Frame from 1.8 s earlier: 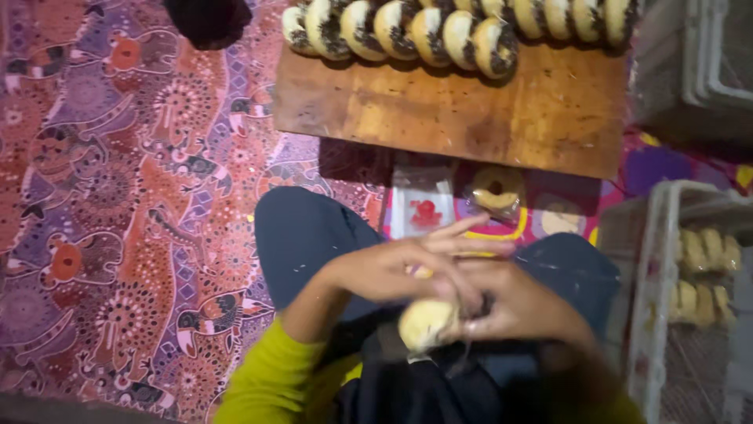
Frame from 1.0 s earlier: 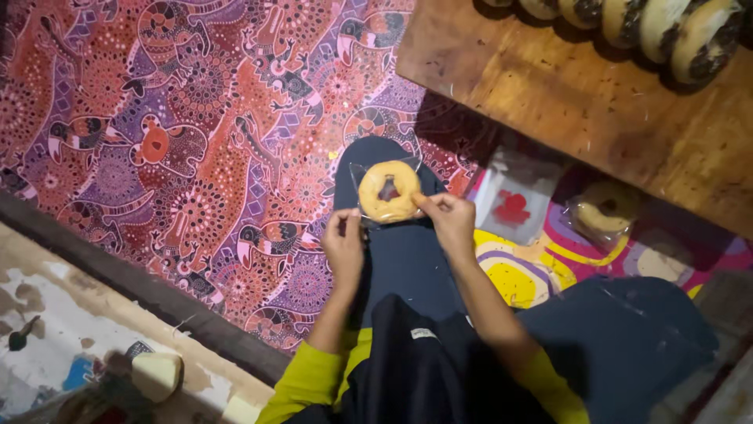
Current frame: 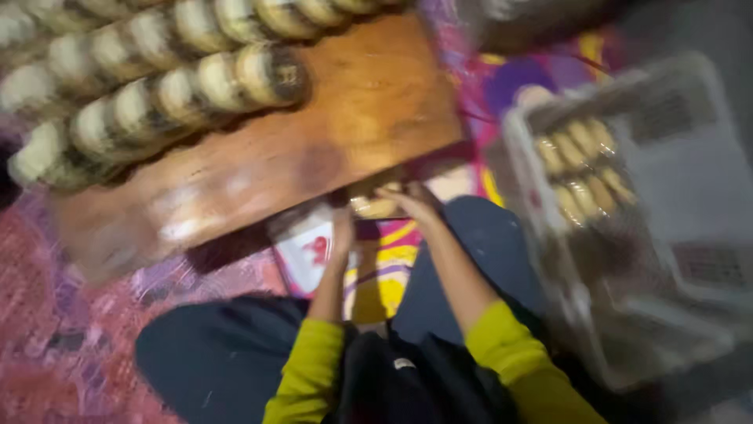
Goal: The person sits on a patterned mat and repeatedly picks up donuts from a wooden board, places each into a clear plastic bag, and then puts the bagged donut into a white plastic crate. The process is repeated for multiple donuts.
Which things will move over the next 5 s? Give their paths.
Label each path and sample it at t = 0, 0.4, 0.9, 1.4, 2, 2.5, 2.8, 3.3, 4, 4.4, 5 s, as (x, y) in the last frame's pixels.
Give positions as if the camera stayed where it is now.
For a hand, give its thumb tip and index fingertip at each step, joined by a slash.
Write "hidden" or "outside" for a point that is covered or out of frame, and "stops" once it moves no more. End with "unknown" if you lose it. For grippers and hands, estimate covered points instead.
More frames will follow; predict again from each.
bagged donut: (374, 198) (486, 260) (583, 273) (595, 260) stops
stacked bagged donuts: (376, 191) (489, 264) (601, 262) hidden hidden hidden hidden hidden hidden hidden hidden
donut with cream and sprinkles: (273, 77) (273, 77) (273, 77) (273, 77) (273, 77) (273, 77) (283, 77) (348, 109) (298, 274) (331, 324) outside
clear plastic bag with red logo: hidden hidden hidden hidden (316, 252) (9, 390) (5, 414) (250, 247) (298, 270) (330, 315) (361, 404)
left hand: (352, 198)/(354, 199) (452, 311)/(439, 254) (360, 314)/(355, 275) (271, 266)/(271, 253) (301, 267)/(270, 233) (27, 389)/(31, 372) outside (214, 247)/(240, 226) (298, 259)/(286, 236) (320, 301)/(273, 262) (353, 367)/(356, 345)
right hand: (380, 189)/(387, 181) (493, 264)/(488, 232) (574, 269)/(582, 261) (430, 219)/(423, 206) (305, 249)/(312, 241) (257, 171)/(274, 111) (288, 122)/(311, 34) (340, 139)/(394, 71) (324, 304)/(357, 205) (346, 282)/(339, 265) (360, 381)/(336, 361)

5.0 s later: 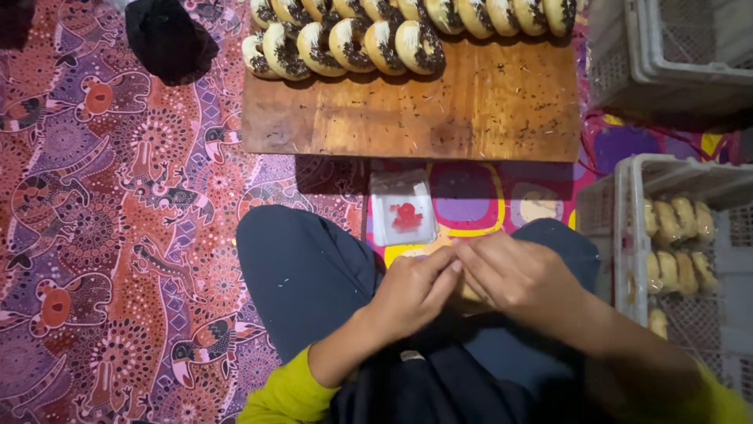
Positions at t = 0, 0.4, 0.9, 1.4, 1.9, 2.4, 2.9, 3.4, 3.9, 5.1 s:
donut with cream and sprinkles: (466, 286) (406, 269) (380, 293) (261, 241) (298, 246) (390, 216) (468, 191) stops
donut with cream and sprinkles: (419, 47) (419, 47) (419, 47) (419, 47) (419, 47) (419, 47) (419, 47) (419, 47) (420, 50) (414, 187)
clear plastic bag with red logo: (466, 286) (409, 268) (385, 299) (263, 241) (297, 249) (390, 218) (468, 192) stops
clear plastic bag with red logo: hidden hidden hidden hidden hidden hidden (403, 221) (384, 218) (315, 205) (419, 198)
left hand: (456, 269)/(460, 258) (397, 259)/(412, 248) (330, 240)/(382, 225) (243, 263)/(247, 256) (290, 278)/(289, 267) (392, 231)/(378, 194) (391, 236)/(375, 196) (357, 201)/(360, 198) (291, 197)/(308, 190) (404, 192)/(417, 183)
right hand: (467, 273)/(461, 245) (531, 245)/(542, 223) (395, 271)/(389, 259) (312, 227)/(308, 225) (338, 241)/(341, 229) (453, 199)/(455, 192) (387, 211)/(389, 208) (395, 252)/(382, 214) (408, 77)/(459, 33) (426, 223)/(482, 147)

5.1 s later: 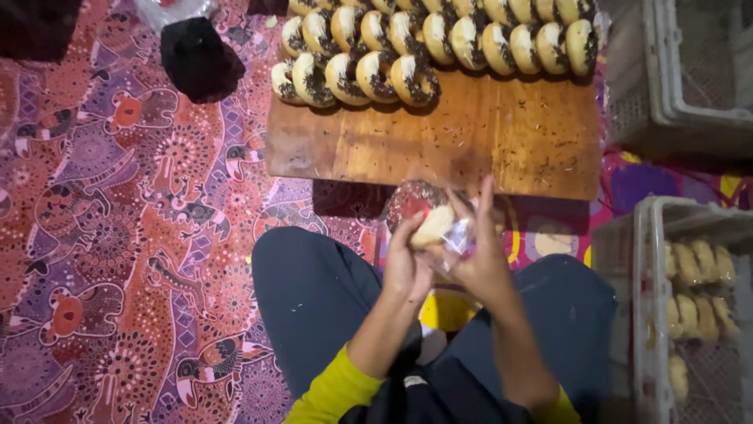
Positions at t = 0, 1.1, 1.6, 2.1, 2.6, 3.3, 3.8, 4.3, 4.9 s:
donut with cream and sprinkles: (421, 214) (392, 324) (366, 326) (301, 261) (314, 275) (486, 219) stops
donut with cream and sprinkles: (414, 80) (414, 80) (414, 80) (414, 80) (414, 80) (414, 80) (414, 80) (403, 91) (439, 129)
clear plastic bag with red logo: (426, 224) (393, 324) (370, 332) (300, 264) (313, 278) (486, 219) stops
clear plastic bag with red logo: hidden hidden hidden hidden hidden (417, 247) (403, 227) (331, 225) (361, 204)
left hand: (411, 217)/(424, 209) (392, 311)/(407, 310) (330, 289)/(350, 282) (280, 303)/(279, 304) (298, 313)/(302, 313) (404, 254)/(394, 216) (387, 236)/(349, 213) (303, 215)/(319, 207) (337, 198)/(358, 191)
right hand: (432, 252)/(490, 181) (513, 307)/(515, 255) (377, 296)/(366, 288) (344, 271)/(341, 267) (338, 275)/(338, 255) (410, 234)/(413, 226) (400, 239)/(398, 231) (387, 91)/(444, 62) (417, 152)/(479, 108)

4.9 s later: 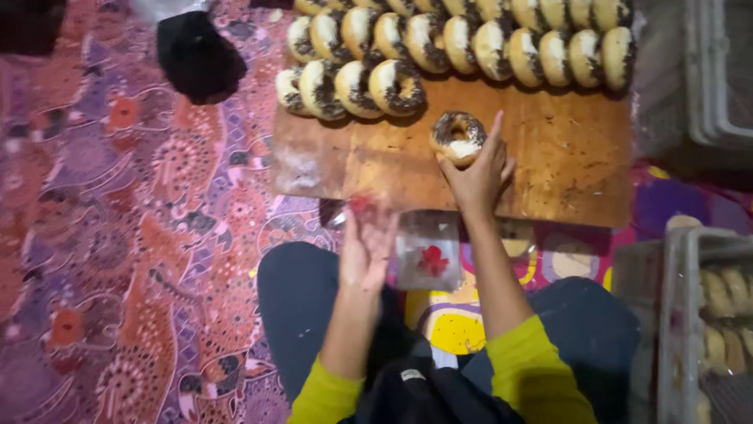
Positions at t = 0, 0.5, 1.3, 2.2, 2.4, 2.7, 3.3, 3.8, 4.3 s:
donut with cream and sprinkles: (458, 138) (469, 264) (502, 285) (478, 308) (479, 336) (463, 356) (422, 346) (327, 315) (316, 291)
clear plastic bag with red logo: (371, 221) (416, 246) (463, 286) (483, 317) (485, 352) (472, 380) (419, 362) (318, 329) (309, 296)
left hand: (344, 216)/(367, 207) (378, 240)/(399, 229) (444, 267)/(461, 255) (461, 309)/(466, 285) (469, 321)/(485, 316) (450, 369)/(467, 353) (383, 327)/(394, 310) (260, 307)/(260, 303) (284, 327)/(289, 327)
right hand: (435, 166)/(508, 118) (474, 307)/(567, 257) (509, 345)/(614, 314) (512, 296)/(509, 280) (509, 349)/(498, 325) (564, 313)/(566, 296) (433, 333)/(420, 315) (340, 270)/(326, 270) (339, 287)/(342, 293)

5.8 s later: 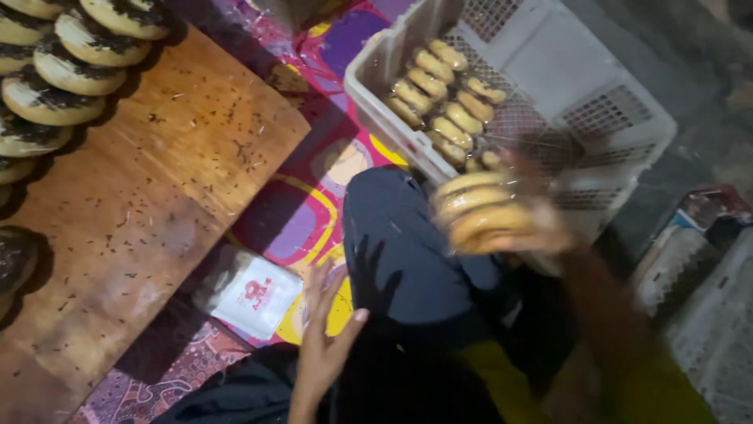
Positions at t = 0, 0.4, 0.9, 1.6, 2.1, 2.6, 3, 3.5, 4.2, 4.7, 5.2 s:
donut with cream and sprinkles: (473, 191) (531, 193) hidden hidden hidden hidden hidden hidden hidden hidden hidden
donut with cream and sprinkles: (480, 208) (524, 205) hidden hidden hidden hidden hidden hidden hidden hidden hidden
donut with cream and sprinkles: (491, 228) (521, 219) hidden hidden hidden hidden hidden hidden hidden hidden hidden
donut with cream and sprinkles: (12, 265) (12, 265) (12, 265) (12, 265) (12, 265) (12, 265) (144, 272) (199, 350) (271, 372) outside outside
clear plastic bag with red logo: (473, 191) (530, 193) hidden hidden hidden hidden hidden hidden hidden hidden hidden
clear plastic bag with red logo: (480, 208) (524, 205) hidden hidden hidden hidden hidden hidden hidden hidden hidden
clear plastic bag with red logo: (491, 228) (521, 219) hidden hidden hidden hidden hidden hidden hidden hidden hidden
clear plastic bag with red logo: hidden hidden hidden (237, 324) outside outside outside outside outside outside outside
left hand: (358, 313)/(341, 273) (331, 331)/(318, 298) (196, 371)/(204, 350) (230, 328)/(186, 321) outside outside outside/(113, 386) (155, 391)/(156, 375) (219, 408)/(219, 380) outside outside
right hand: (483, 237)/(479, 170) (522, 227)/(545, 175) (408, 201)/(404, 177) (228, 323)/(237, 313) (32, 362)/(20, 290) (132, 286)/(75, 220) (139, 337)/(84, 240) (204, 408)/(157, 312) (229, 388)/(205, 388) (322, 298)/(322, 292) outside

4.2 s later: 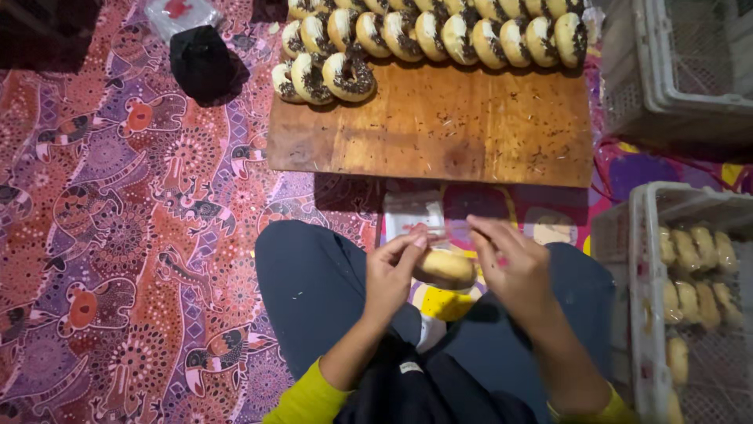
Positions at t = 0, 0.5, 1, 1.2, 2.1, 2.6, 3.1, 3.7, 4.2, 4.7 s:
donut with cream and sprinkles: (445, 267) (423, 291) (393, 285) (354, 279) (296, 250) (467, 204) stops
donut with cream and sprinkles: (348, 77) (348, 77) (348, 77) (348, 77) (348, 77) (348, 77) (348, 77) (348, 77) (348, 77) (377, 154)
clear plastic bag with red logo: (442, 259) (421, 286) (389, 293) (348, 279) (292, 251) (467, 204) stops
clear plastic bag with red logo: hidden hidden hidden hidden hidden hidden (413, 227) (281, 216) (283, 224) (320, 186)
left hand: (427, 246)/(434, 235) (405, 281)/(419, 270) (389, 264)/(407, 256) (320, 258)/(332, 255) (286, 280)/(287, 271) (400, 243)/(388, 207) (400, 243)/(385, 207) (270, 211)/(287, 200) (262, 223)/(277, 209) (292, 192)/(307, 177)
right hand: (475, 240)/(470, 225) (519, 270)/(525, 267) (403, 307)/(397, 276) (374, 254)/(364, 250) (337, 246)/(340, 235) (450, 221)/(455, 215) (394, 216)/(397, 210) (339, 160)/(348, 130) (407, 151)/(412, 101) (370, 185)/(425, 112)

